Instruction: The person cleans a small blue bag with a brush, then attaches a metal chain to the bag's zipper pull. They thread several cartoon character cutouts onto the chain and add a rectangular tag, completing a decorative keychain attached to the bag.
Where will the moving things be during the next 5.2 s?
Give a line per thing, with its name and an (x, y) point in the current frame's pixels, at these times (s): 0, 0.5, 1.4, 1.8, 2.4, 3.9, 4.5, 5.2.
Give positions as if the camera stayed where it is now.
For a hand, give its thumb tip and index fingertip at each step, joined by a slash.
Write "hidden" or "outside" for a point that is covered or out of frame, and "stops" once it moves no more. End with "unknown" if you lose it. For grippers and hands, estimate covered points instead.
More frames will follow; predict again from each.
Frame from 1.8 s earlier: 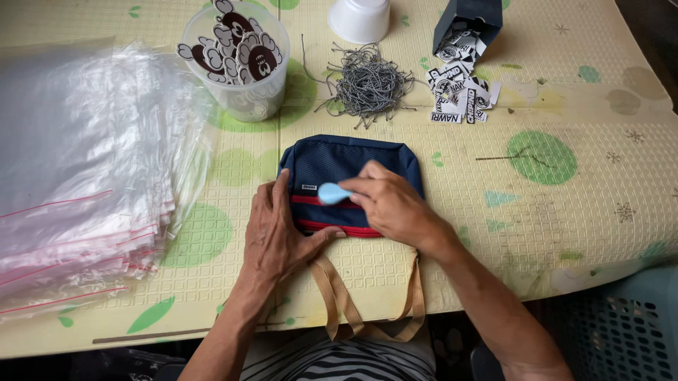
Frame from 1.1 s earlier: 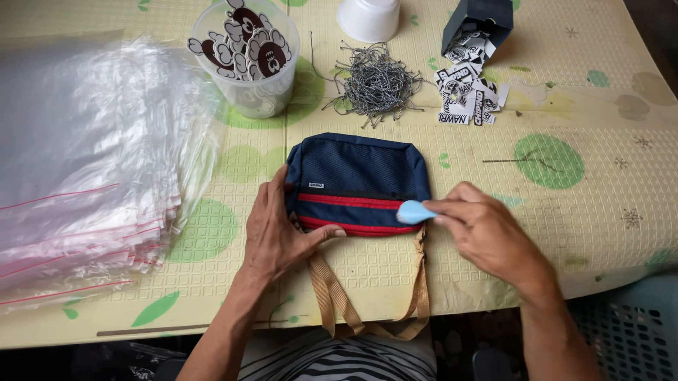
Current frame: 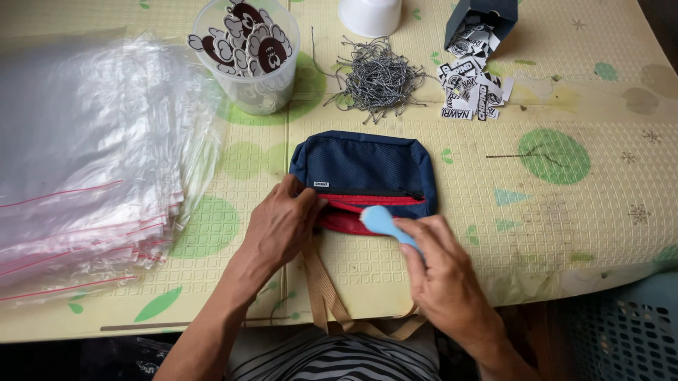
light blue brush: (394, 230) (327, 222) (332, 233) (476, 250) (444, 213) (466, 243) (450, 243) (460, 250)
left hand: (325, 202)/(307, 207) (313, 198)/(296, 217) (311, 203)/(315, 201) (312, 205)/(316, 201) (315, 205)/(316, 202) (421, 247)/(424, 232) (420, 241)/(428, 232) (416, 243)/(425, 228)
right hand: (405, 244)/(394, 220) (347, 241)/(329, 221) (341, 254)/(332, 231) (491, 269)/(479, 247) (455, 227)/(443, 214) (478, 261)/(472, 237) (461, 260)/(455, 238) (472, 269)/(466, 244)

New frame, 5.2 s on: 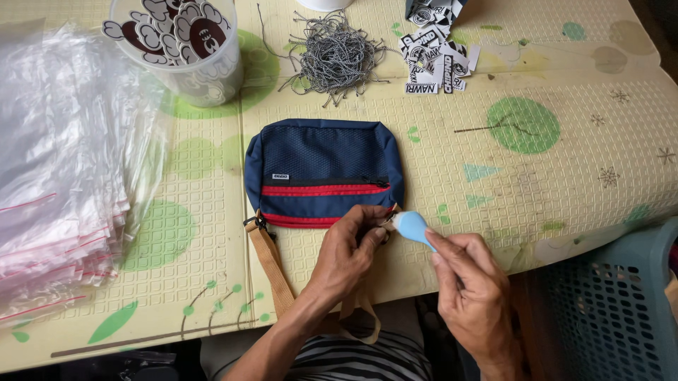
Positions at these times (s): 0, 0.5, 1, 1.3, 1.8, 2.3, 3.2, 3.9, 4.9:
light blue brush: (423, 235) (425, 225) (406, 233) (413, 230) (428, 230) (442, 235) (426, 232) (444, 224) (337, 221)
left hand: (381, 230)/(389, 213) (376, 232)/(388, 212) (381, 232)/(382, 210) (371, 237)/(370, 208) (384, 230)/(397, 214) (377, 240)/(406, 219) (394, 223)/(401, 213) (413, 241)/(403, 185) (250, 238)/(248, 214)
right hand: (437, 254)/(428, 228) (437, 240)/(429, 219) (426, 253)/(412, 233) (428, 246)/(417, 222) (445, 243)/(429, 222) (458, 256)/(447, 229) (442, 251)/(431, 230) (455, 245)/(447, 222) (359, 239)/(341, 218)

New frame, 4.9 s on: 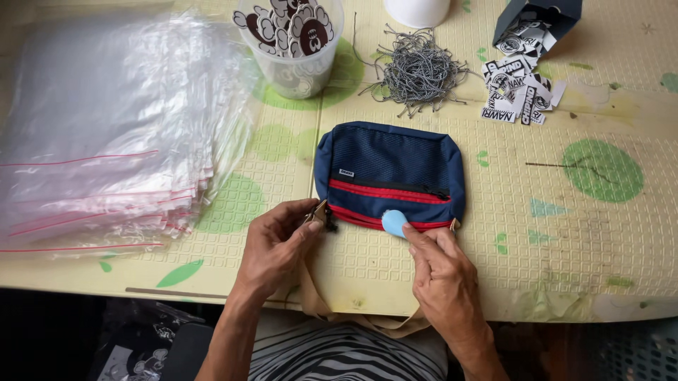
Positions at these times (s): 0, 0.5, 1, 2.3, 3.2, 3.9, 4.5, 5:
light blue brush: (399, 226) (372, 220) (368, 219) (348, 190) (323, 226) (370, 190) (370, 193) (362, 196)
left hand: (318, 224)/(318, 203) (311, 218)/(312, 208) (315, 221)/(319, 201) (311, 180)/(328, 180) (301, 183)/(325, 179) (324, 215)/(314, 197) (333, 200)/(333, 194) (334, 201)/(330, 197)
right hand: (418, 248)/(404, 224) (389, 240)/(379, 216) (383, 233)/(373, 211) (369, 207)/(351, 192) (340, 237)/(326, 219) (380, 200)/(368, 181) (379, 201)/(366, 183) (375, 215)/(365, 191)

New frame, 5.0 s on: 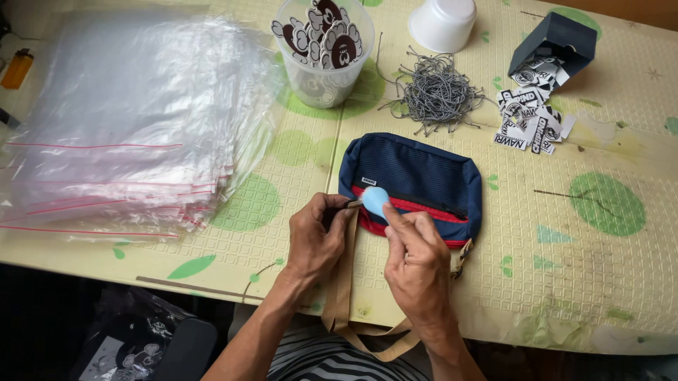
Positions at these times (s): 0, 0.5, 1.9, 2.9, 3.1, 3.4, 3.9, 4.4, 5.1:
light blue brush: (380, 206) (370, 208) (387, 210) (372, 222) (373, 223) (430, 215) (527, 195) (552, 218) (552, 218)
left hand: (350, 209)/(347, 204) (350, 208)/(346, 205) (357, 229)/(355, 201) (352, 206)/(352, 210) (352, 207)/(352, 209) (331, 216)/(354, 206) (358, 216)/(353, 202) (361, 223)/(362, 203) (358, 211)/(362, 199)
right hand: (391, 226)/(384, 202) (385, 230)/(376, 204) (391, 225)/(388, 202) (383, 243)/(374, 219) (385, 243)/(376, 219) (427, 228)/(439, 195) (523, 213)/(529, 186) (502, 218)/(504, 211) (413, 216)/(422, 206)

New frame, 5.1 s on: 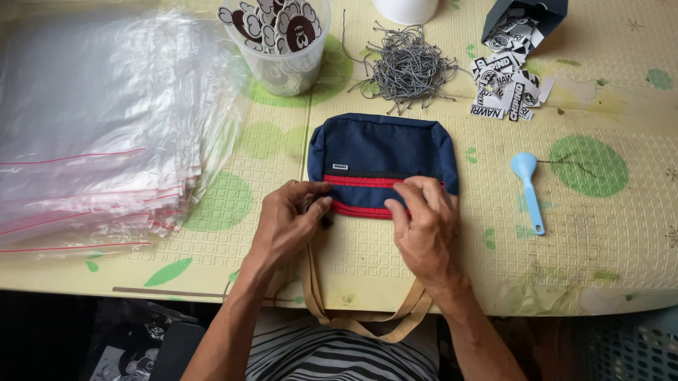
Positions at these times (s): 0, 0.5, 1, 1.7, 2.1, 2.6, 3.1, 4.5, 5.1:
left hand: (330, 200)/(333, 187) (322, 188)/(332, 185) (320, 189)/(330, 183) (307, 321)/(324, 291) (244, 373)/(308, 320) (298, 354)/(311, 314) (311, 309)/(304, 298) (390, 207)/(390, 204) (391, 214)/(391, 202)
right hand: (386, 199)/(394, 187) (329, 218)/(336, 222) (390, 198)/(387, 198) (391, 185)/(394, 182) (392, 187)/(396, 180) (392, 188)/(398, 181) (391, 185)/(396, 181) (438, 216)/(445, 218) (407, 206)/(401, 193)

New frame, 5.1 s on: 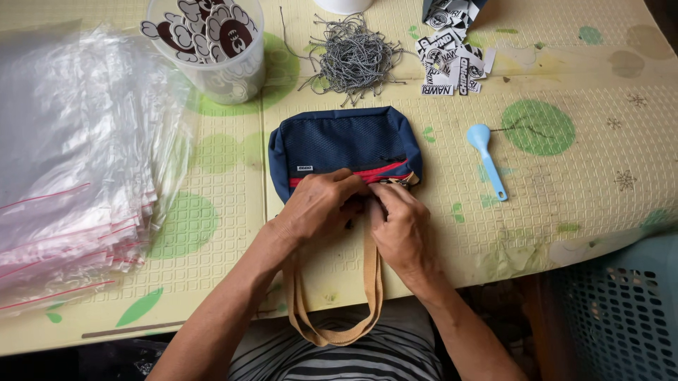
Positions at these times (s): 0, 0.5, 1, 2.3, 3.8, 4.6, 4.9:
left hand: (359, 207)/(356, 196) (361, 202)/(361, 203) (387, 210)/(374, 201) (371, 206)/(370, 196) (377, 196)/(374, 187) (389, 208)/(379, 182) (388, 197)/(377, 182)
right hand: (373, 197)/(365, 184) (410, 164)/(405, 153) (393, 174)/(404, 157) (406, 162)/(412, 162) (393, 202)/(393, 208) (404, 180)/(418, 153) (395, 211)/(414, 207)

